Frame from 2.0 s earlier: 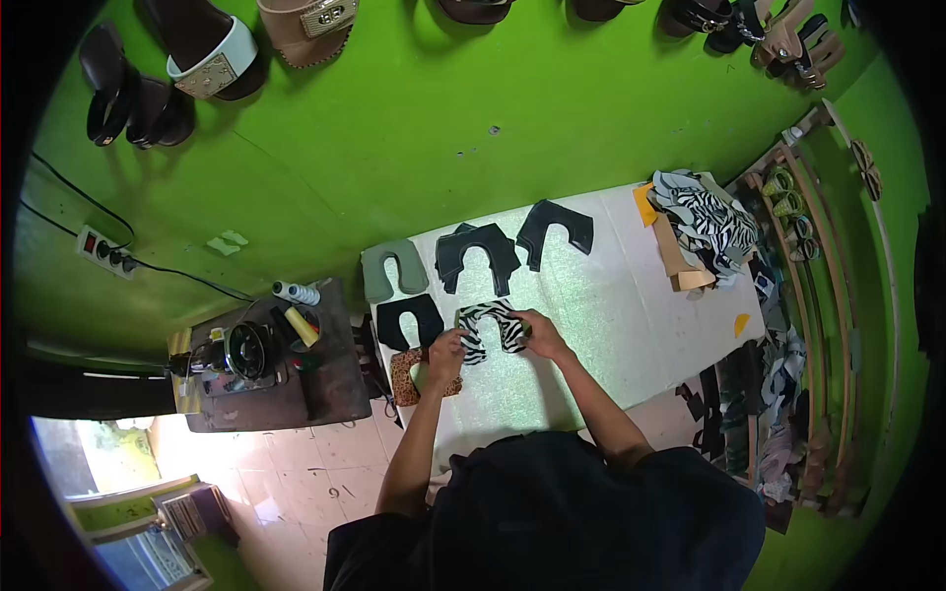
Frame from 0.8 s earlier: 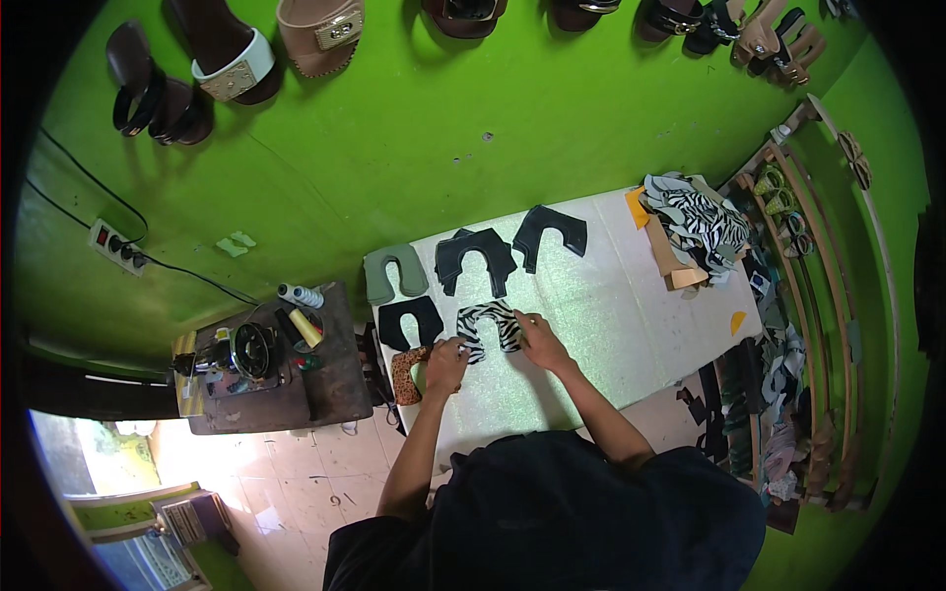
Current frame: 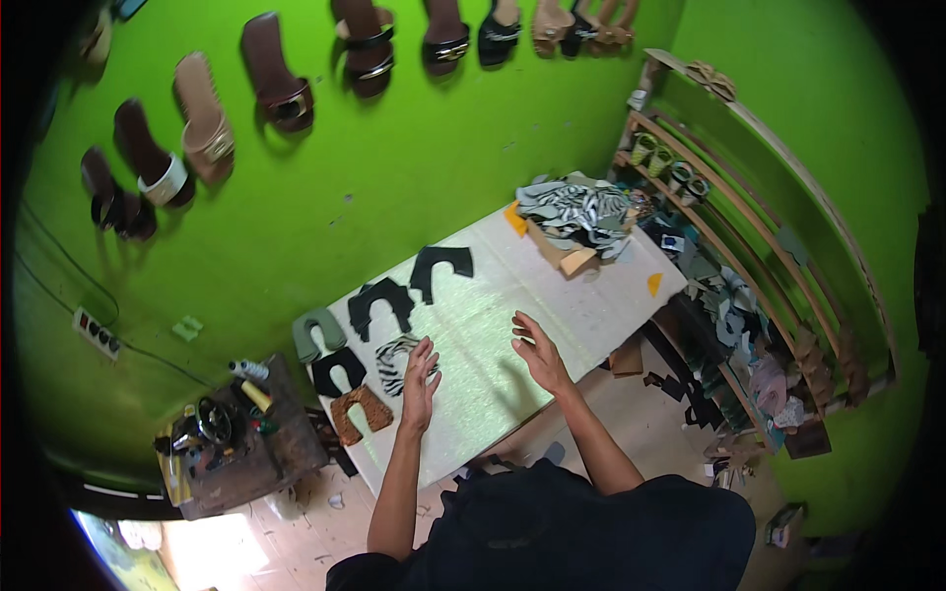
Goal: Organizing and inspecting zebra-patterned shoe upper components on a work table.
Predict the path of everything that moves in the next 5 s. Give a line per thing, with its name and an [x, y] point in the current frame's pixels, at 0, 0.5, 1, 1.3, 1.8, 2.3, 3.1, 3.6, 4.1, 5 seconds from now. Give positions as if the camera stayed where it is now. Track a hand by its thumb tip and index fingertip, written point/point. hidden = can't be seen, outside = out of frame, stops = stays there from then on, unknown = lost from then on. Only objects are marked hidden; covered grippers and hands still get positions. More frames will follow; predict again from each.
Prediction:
zebra-patterned shoe upper with teal edge: hidden hidden [607, 205] [607, 205] [607, 205] [601, 202] [615, 203] [582, 241] [536, 318] [423, 390]
left hand: [421, 359]/[426, 341] [587, 322]/[577, 308] [624, 270]/[615, 261] [613, 238]/[605, 234] [595, 214]/[590, 216] [592, 216]/[589, 217] [601, 212]/[591, 214] [572, 270]/[566, 269] [532, 371]/[521, 360] [429, 439]/[414, 426]
right hand: [515, 343]/[520, 315] [641, 327]/[643, 304] [664, 288]/[665, 270] [655, 257]/[656, 242] [631, 222]/[629, 209] [612, 219]/[614, 209] [629, 201]/[622, 196] [608, 254]/[593, 236] [577, 323]/[556, 307] [474, 387]/[446, 378]

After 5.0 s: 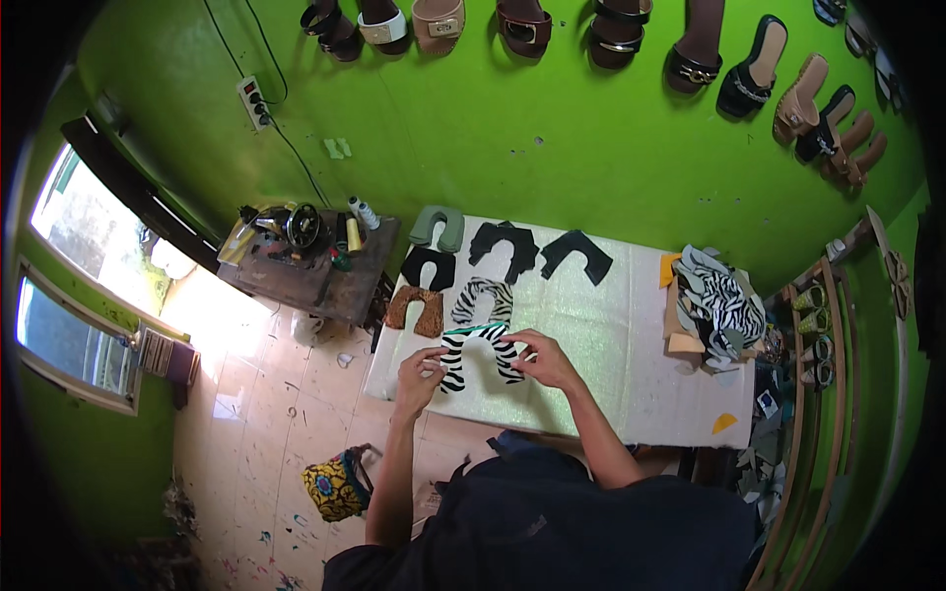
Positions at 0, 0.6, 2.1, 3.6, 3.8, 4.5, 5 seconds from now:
zebra-patterned shoe upper with teal edge: [477, 332] [483, 288] [494, 293] [491, 285] stops
left hand: [446, 371]/[445, 352] [447, 318]/[454, 302] [465, 317]/[472, 299] [479, 328]/[491, 325] [525, 355]/[533, 352] [667, 383]/[668, 376] [702, 331]/[700, 329]
right hand: [516, 366]/[502, 339] [513, 326]/[501, 299] [502, 328]/[510, 303] [558, 361]/[573, 347] [597, 392]/[611, 376] [702, 419]/[714, 405] [728, 363]/[736, 352]

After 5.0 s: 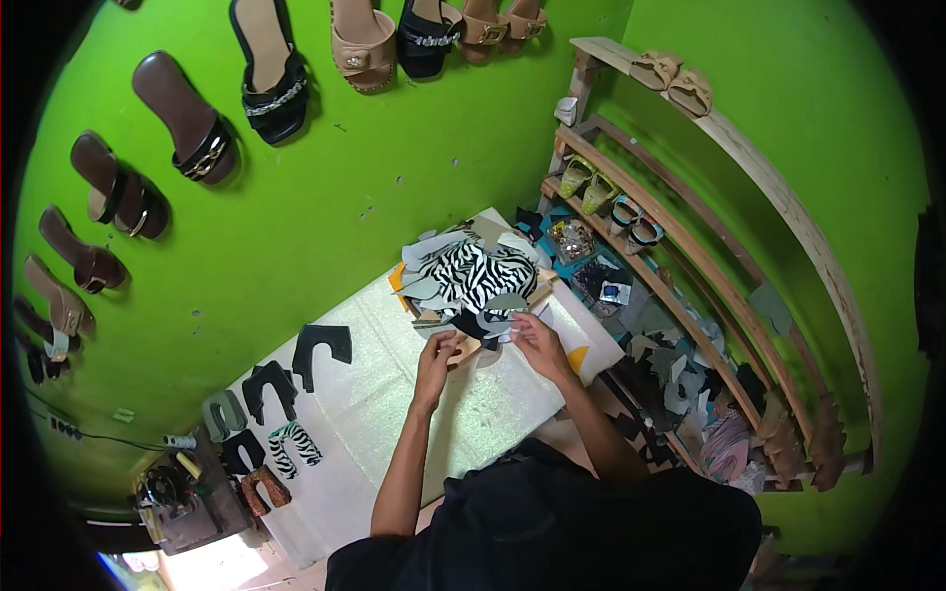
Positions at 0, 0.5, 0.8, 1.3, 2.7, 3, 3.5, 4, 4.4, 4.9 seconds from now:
zebra-patterned shoe upper: [470, 276] [466, 271] [461, 272] [466, 268] [367, 464] [340, 510] [296, 498] [282, 469] [285, 444] [295, 433]
left hand: [453, 343]/[456, 336] [460, 308]/[454, 299] [470, 312]/[461, 301] [424, 297]/[422, 291] [385, 503]/[367, 488] [363, 543]/[346, 528] [316, 534]/[302, 520] [294, 506]/[283, 493] [289, 479]/[281, 464] [294, 465]/[291, 454]
right hand: [512, 338]/[514, 317] [483, 293]/[488, 277] [472, 292]/[483, 271] [493, 274]/[490, 268] [429, 461]/[400, 450] [395, 500]/[364, 497] [346, 500]/[319, 492] [324, 480]/[303, 466] [323, 466]/[306, 450] [325, 451]/[313, 434]

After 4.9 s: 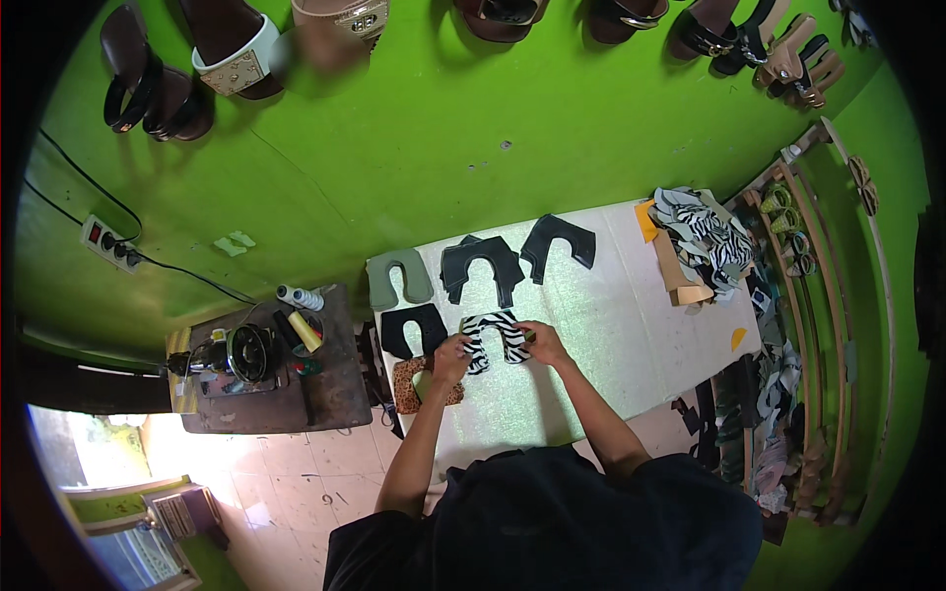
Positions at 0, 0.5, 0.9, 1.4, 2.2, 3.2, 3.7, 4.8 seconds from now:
zebra-patterned shoe upper: hidden hidden hidden hidden [766, 269] [726, 236] [726, 236] [650, 349]
left hand: [468, 356]/[470, 342] [471, 359]/[471, 344] [497, 341]/[498, 330] [638, 362]/[635, 343] [721, 338]/[712, 323] [695, 226]/[693, 221] [697, 225]/[696, 217] [612, 393]/[604, 379]
right hand: [521, 349]/[514, 327] [520, 347]/[519, 326] [560, 347]/[576, 322] [688, 386]/[700, 367] [745, 364]/[752, 347] [722, 258]/[731, 247] [717, 260]/[728, 247] [670, 356]/[660, 340]

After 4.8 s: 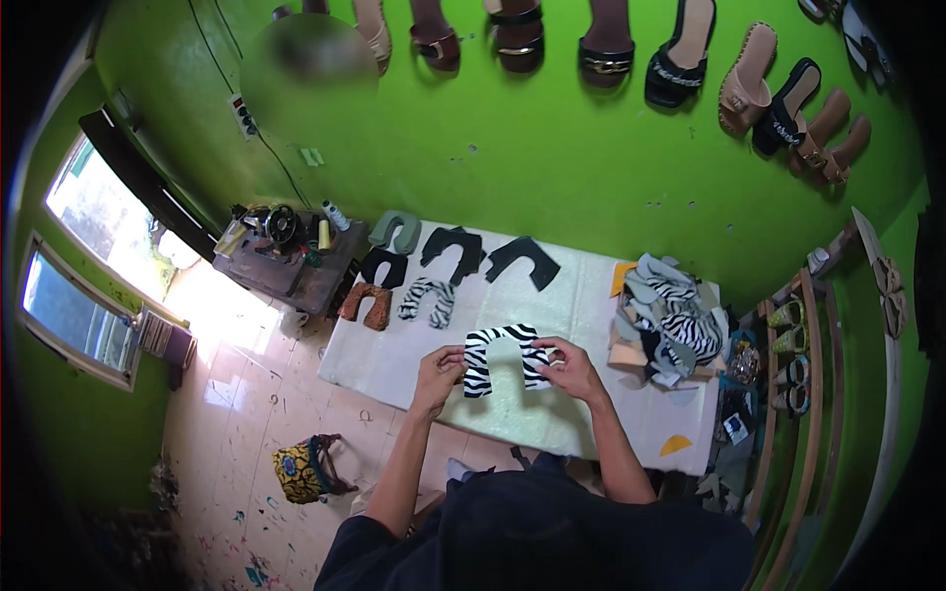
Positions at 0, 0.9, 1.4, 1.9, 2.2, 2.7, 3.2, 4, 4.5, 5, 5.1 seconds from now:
zebra-patterned shoe upper: [503, 332] [408, 317] [421, 291] [437, 287] [443, 292] [443, 293] [438, 287] stops
left hand: [467, 368]/[468, 354] [382, 356]/[386, 338] [390, 326]/[398, 311] [407, 315]/[415, 303] [413, 320]/[419, 306] [416, 324]/[419, 307] [396, 285]/[406, 285] [493, 359]/[508, 360] [592, 420]/[600, 414] [643, 380]/[648, 378] [650, 369]/[655, 368]
right hand: [539, 371]/[534, 347] [439, 359]/[435, 338] [444, 335]/[442, 311] [450, 326]/[453, 304] [452, 331]/[458, 310] [450, 330]/[460, 311] [455, 323]/[478, 312] [531, 425]/[555, 418] [618, 477]/[638, 466] [672, 442]/[687, 431] [680, 430]/[693, 420]

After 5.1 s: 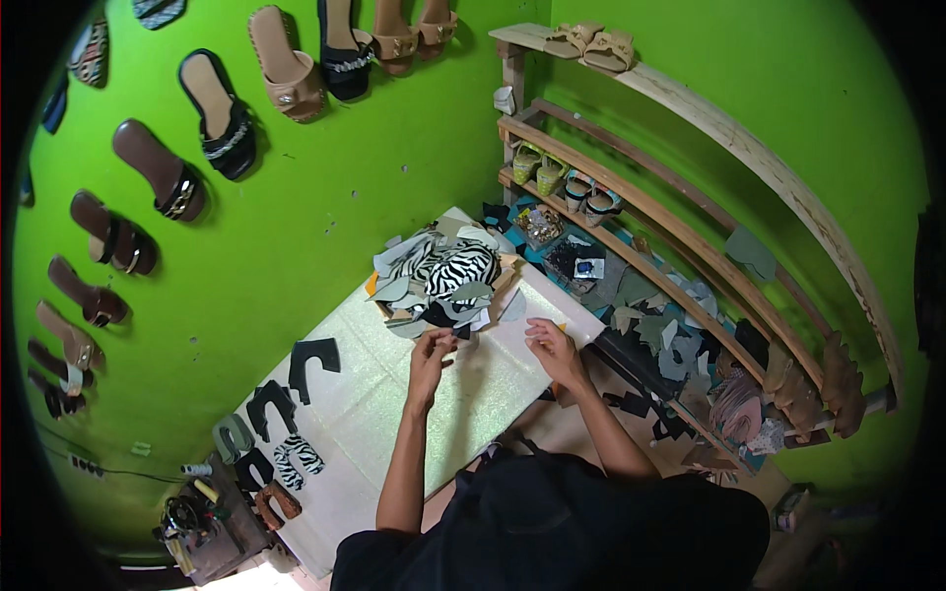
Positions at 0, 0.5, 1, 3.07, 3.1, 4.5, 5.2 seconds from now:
zebra-patterned shoe upper: [466, 267] [466, 267] [465, 259] [327, 513] [324, 514] [276, 467] [287, 444]
left hand: [447, 341]/[452, 333] [450, 285]/[450, 284] [459, 284]/[446, 266] [357, 548]/[335, 537] [352, 549]/[330, 538] [284, 497]/[273, 481] [295, 477]/[288, 463]
right hand: [528, 343]/[530, 323] [501, 293]/[501, 278] [484, 282]/[494, 269] [380, 502]/[351, 495] [374, 505]/[345, 497] [319, 484]/[301, 467] [322, 460]/[306, 441]

